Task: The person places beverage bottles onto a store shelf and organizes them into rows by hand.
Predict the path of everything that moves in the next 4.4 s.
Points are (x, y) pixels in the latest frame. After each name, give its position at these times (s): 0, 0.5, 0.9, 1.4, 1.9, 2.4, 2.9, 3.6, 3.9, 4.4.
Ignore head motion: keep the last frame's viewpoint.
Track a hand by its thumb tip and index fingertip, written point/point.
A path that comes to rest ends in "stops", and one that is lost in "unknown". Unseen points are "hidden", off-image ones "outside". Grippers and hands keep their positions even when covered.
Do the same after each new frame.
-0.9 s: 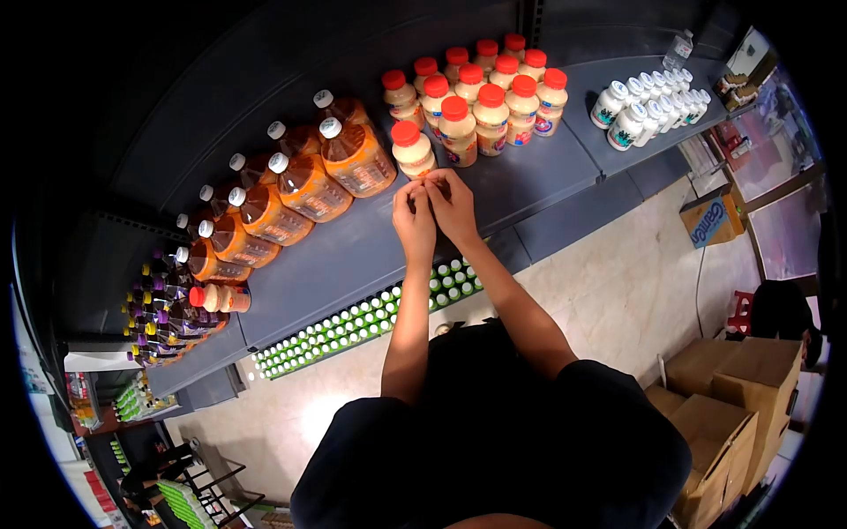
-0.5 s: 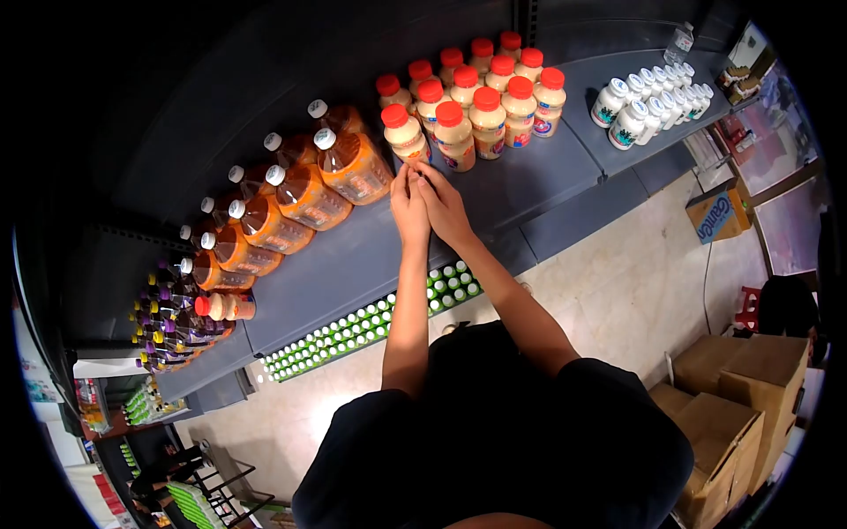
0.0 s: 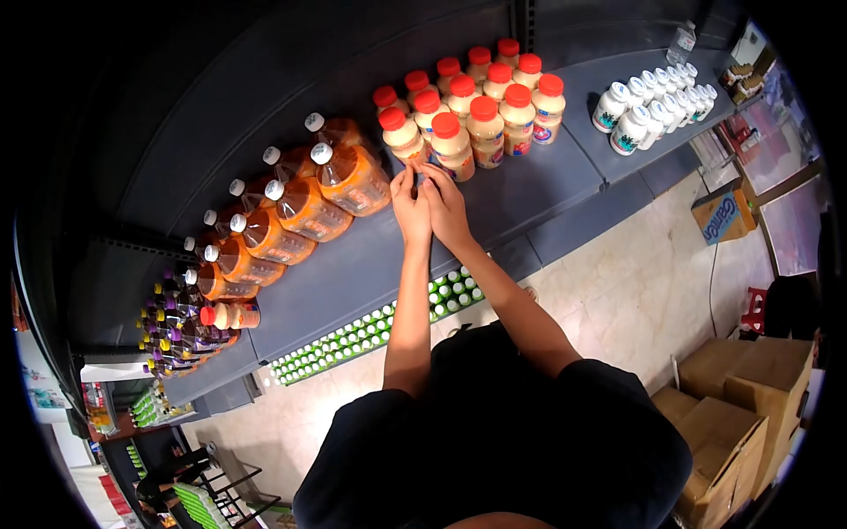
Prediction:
red-capped cream drink bottle: (232, 316) (232, 316) (232, 316) (232, 316) (225, 314) (237, 308) (305, 254) (403, 181) (406, 172) (416, 162)
left hand: (422, 182)/(409, 164) (409, 201)/(401, 188) (355, 241)/(349, 230) (261, 317)/(253, 312) (224, 331)/(216, 325) (234, 333)/(230, 320) (300, 284)/(291, 269) (404, 207)/(384, 183) (407, 203)/(389, 183) (414, 195)/(407, 177)
right hand: (429, 182)/(424, 166) (413, 196)/(411, 182) (366, 238)/(363, 226) (296, 304)/(290, 293) (226, 318)/(229, 308) (243, 324)/(244, 296) (308, 283)/(317, 242) (427, 187)/(420, 167) (433, 189)/(428, 182) (432, 185)/(427, 188)

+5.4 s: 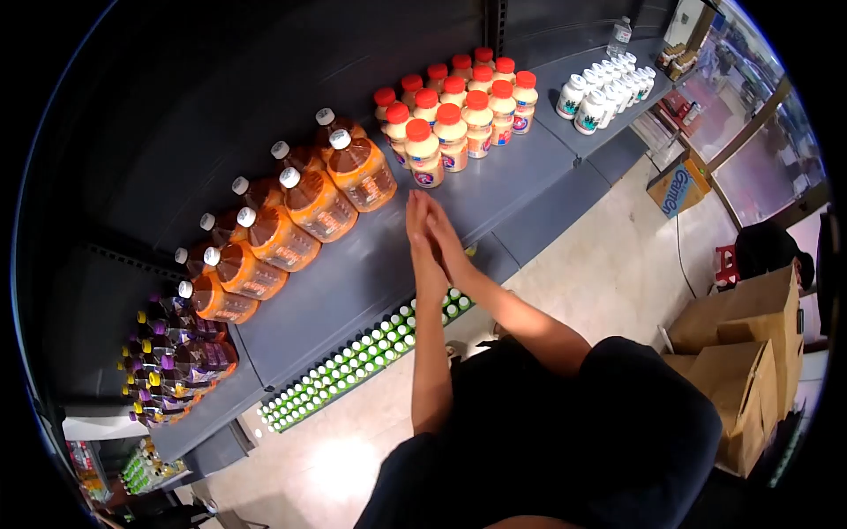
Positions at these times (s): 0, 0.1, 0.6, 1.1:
left hand: (426, 233)/(406, 204) (424, 253)/(412, 219) (369, 439)/(406, 379) (482, 358)/(511, 355)
right hand: (428, 216)/(418, 195) (414, 242)/(412, 212) (383, 408)/(344, 381) (486, 360)/(473, 361)

